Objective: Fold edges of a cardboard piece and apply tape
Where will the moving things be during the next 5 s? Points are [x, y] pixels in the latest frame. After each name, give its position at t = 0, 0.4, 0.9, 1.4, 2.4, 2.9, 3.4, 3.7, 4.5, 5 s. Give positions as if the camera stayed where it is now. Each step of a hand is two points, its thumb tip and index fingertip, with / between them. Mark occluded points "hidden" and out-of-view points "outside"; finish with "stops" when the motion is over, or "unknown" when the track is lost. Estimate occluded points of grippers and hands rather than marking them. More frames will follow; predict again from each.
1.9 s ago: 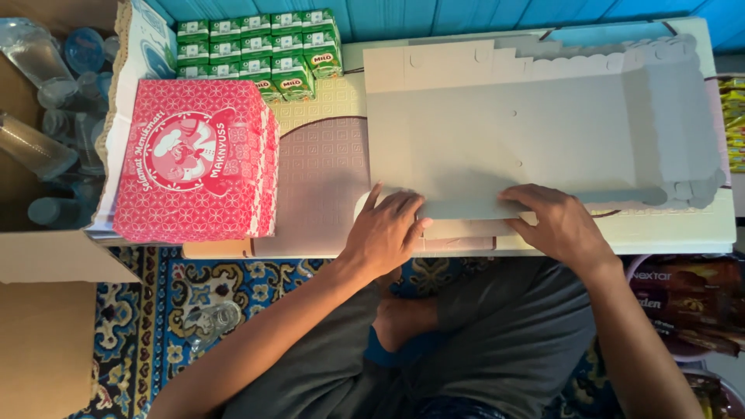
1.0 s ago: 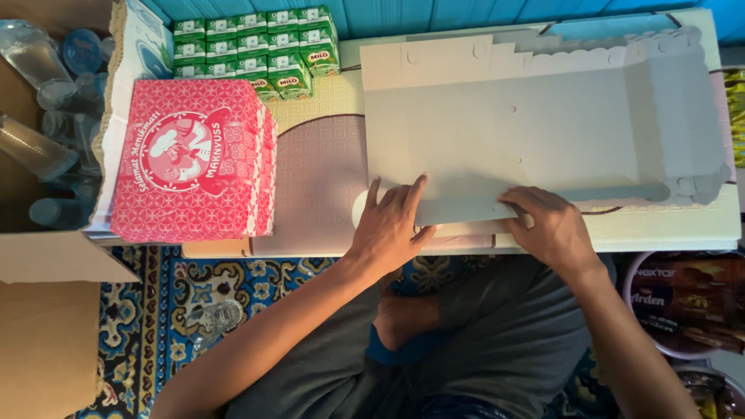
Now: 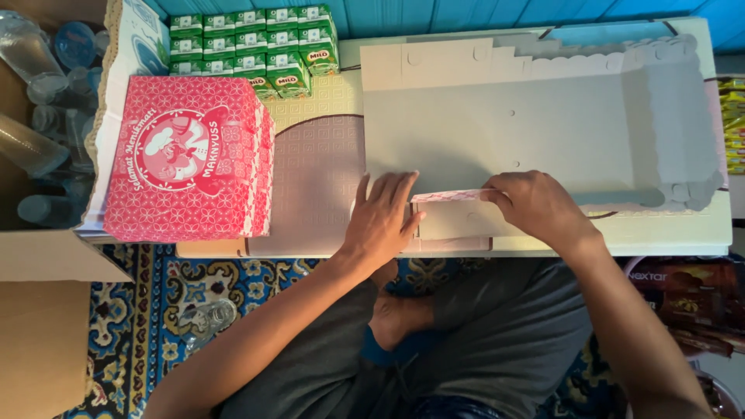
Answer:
right hand: [486, 195]/[489, 189] [484, 196]/[488, 186] [462, 206]/[464, 196] [440, 210]/[438, 201] [415, 204]/[421, 202] [431, 201]/[432, 191] [457, 194]/[458, 181] [471, 206]/[471, 190] [491, 196]/[490, 185] [488, 197]/[486, 183]

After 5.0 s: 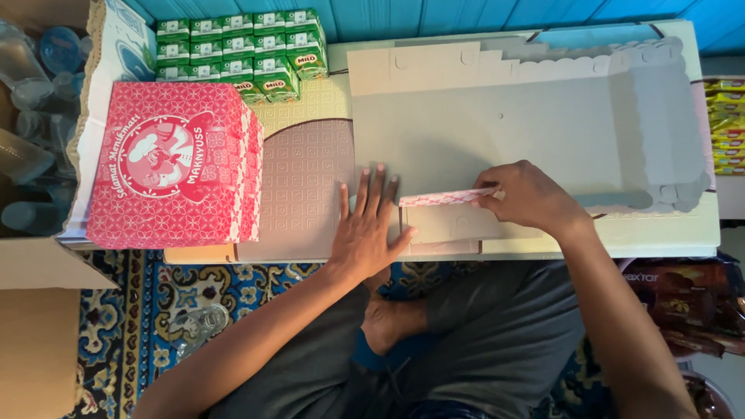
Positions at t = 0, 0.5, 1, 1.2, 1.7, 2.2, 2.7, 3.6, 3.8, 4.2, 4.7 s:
left hand: [413, 229]/[396, 179] [413, 223]/[399, 181] [418, 206]/[414, 183] [415, 202]/[410, 173] [430, 203]/[435, 185] [429, 196]/[430, 178] [416, 199]/[417, 175] [404, 207]/[408, 173] [403, 204]/[406, 171] [406, 204]/[406, 200] [420, 245]/[418, 215]
right hand: [477, 202]/[476, 188] [477, 197]/[480, 178] [469, 198]/[474, 185] [471, 199]/[479, 188] [457, 209]/[455, 194] [450, 194]/[454, 181] [449, 198]/[451, 179] [465, 204]/[462, 179] [472, 202]/[469, 177] [482, 204]/[480, 186] [438, 270]/[432, 250]

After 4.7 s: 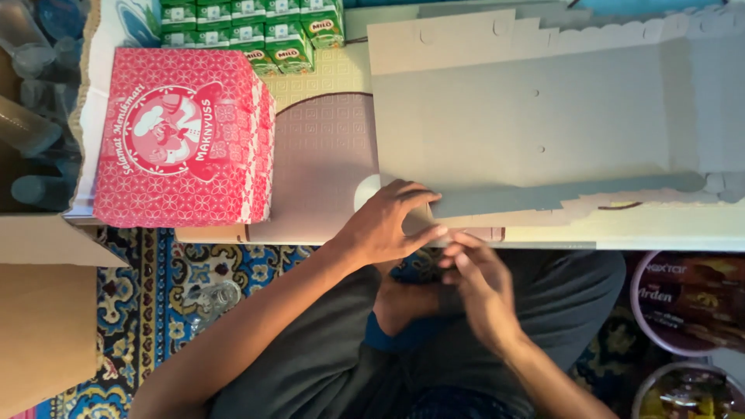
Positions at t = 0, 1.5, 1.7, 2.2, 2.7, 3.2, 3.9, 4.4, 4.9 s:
flat cardboard box blank, grey inside and pink patterned outside: [538, 119] [543, 118] [543, 114] [541, 117] [548, 122] [537, 124] [538, 139] [538, 134] [529, 135]
left hand: [443, 231]/[440, 198] [439, 234]/[439, 215] [439, 234]/[439, 215] [444, 235]/[442, 206] [452, 196]/[439, 199] [410, 295]/[375, 268] [459, 330]/[428, 309] [448, 319]/[427, 297] [408, 327]/[412, 318]
right hand: [460, 257]/[454, 236] [534, 229]/[525, 238] [536, 224]/[529, 242] [527, 236]/[511, 229] [476, 219]/[478, 177] [472, 176]/[468, 170] [476, 193]/[476, 184] [481, 191]/[480, 182] [477, 190]/[478, 189]

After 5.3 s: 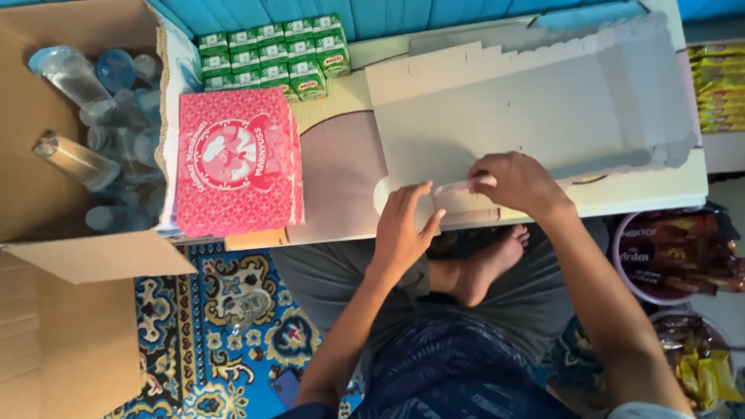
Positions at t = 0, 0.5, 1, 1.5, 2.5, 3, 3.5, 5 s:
left hand: [444, 211]/[432, 185] [439, 194]/[428, 193] [414, 228]/[405, 203] [415, 243]/[408, 213] [409, 213]/[405, 206] [404, 192]/[400, 177] [396, 182]/[386, 151] [395, 180]/[385, 151]
right hand: [472, 190]/[475, 176] [489, 180]/[488, 165] [488, 196]/[483, 170] [436, 213]/[428, 206] [423, 219]/[418, 199] [431, 197]/[423, 182] [425, 222]/[410, 203] [422, 201]/[418, 193]

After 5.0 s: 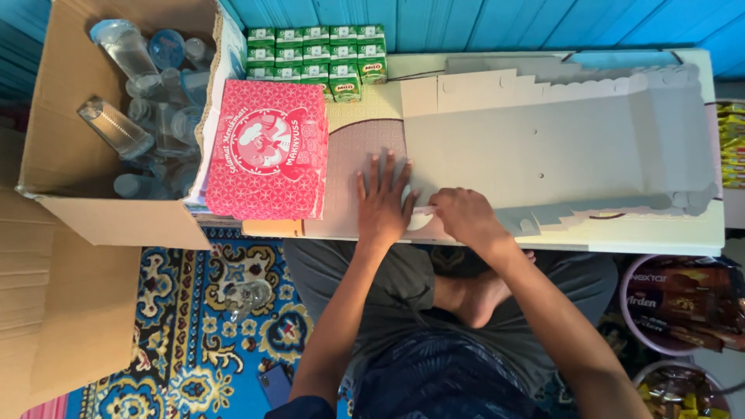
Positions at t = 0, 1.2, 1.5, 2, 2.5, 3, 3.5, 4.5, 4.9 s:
left hand: [416, 191]/[410, 162] [415, 192]/[410, 162] [415, 192]/[409, 161] [412, 197]/[410, 164] [445, 247]/[437, 213] [432, 207]/[428, 192] [435, 218]/[432, 212] [435, 214]/[431, 206] [442, 221]/[446, 215]
right hand: [439, 216]/[436, 207] [434, 216]/[431, 212] [431, 215]/[431, 211] [423, 218]/[423, 210] [441, 191]/[459, 140] [448, 201]/[452, 142] [440, 198]/[452, 142] stops

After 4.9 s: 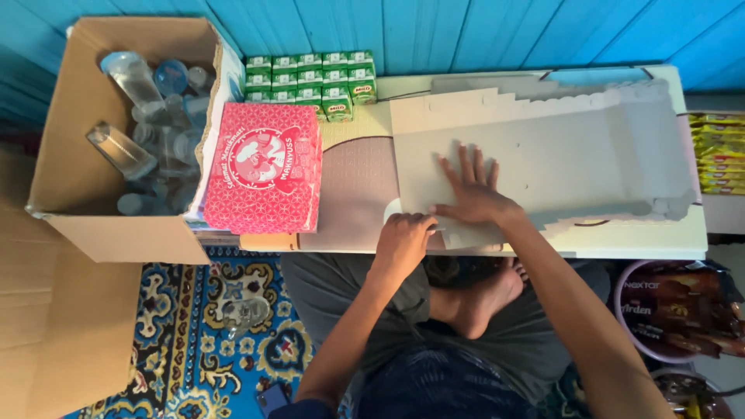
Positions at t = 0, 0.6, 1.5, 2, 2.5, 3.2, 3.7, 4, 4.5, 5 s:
flat cardboard box blank, grey inside and pink patterned outside: [521, 163] [525, 166] [523, 170] [521, 170] [513, 173] [508, 170] [515, 164] [512, 161] [510, 167] [509, 167]
left hand: [430, 231]/[434, 226] [428, 242]/[432, 232] [415, 245]/[431, 236] [415, 226]/[426, 210] [400, 232]/[413, 223] [432, 231]/[424, 220] [441, 257]/[439, 231] [448, 260]/[434, 225] [404, 175]/[370, 151] [408, 153]/[376, 131]
right hand: [430, 211]/[438, 157] [428, 212]/[439, 159] [453, 218]/[452, 175] [480, 250]/[483, 214] [527, 257]/[532, 225] [516, 221]/[514, 214] [549, 235]/[527, 207] [510, 172]/[515, 138] [426, 151]/[429, 113] [424, 155]/[424, 116]

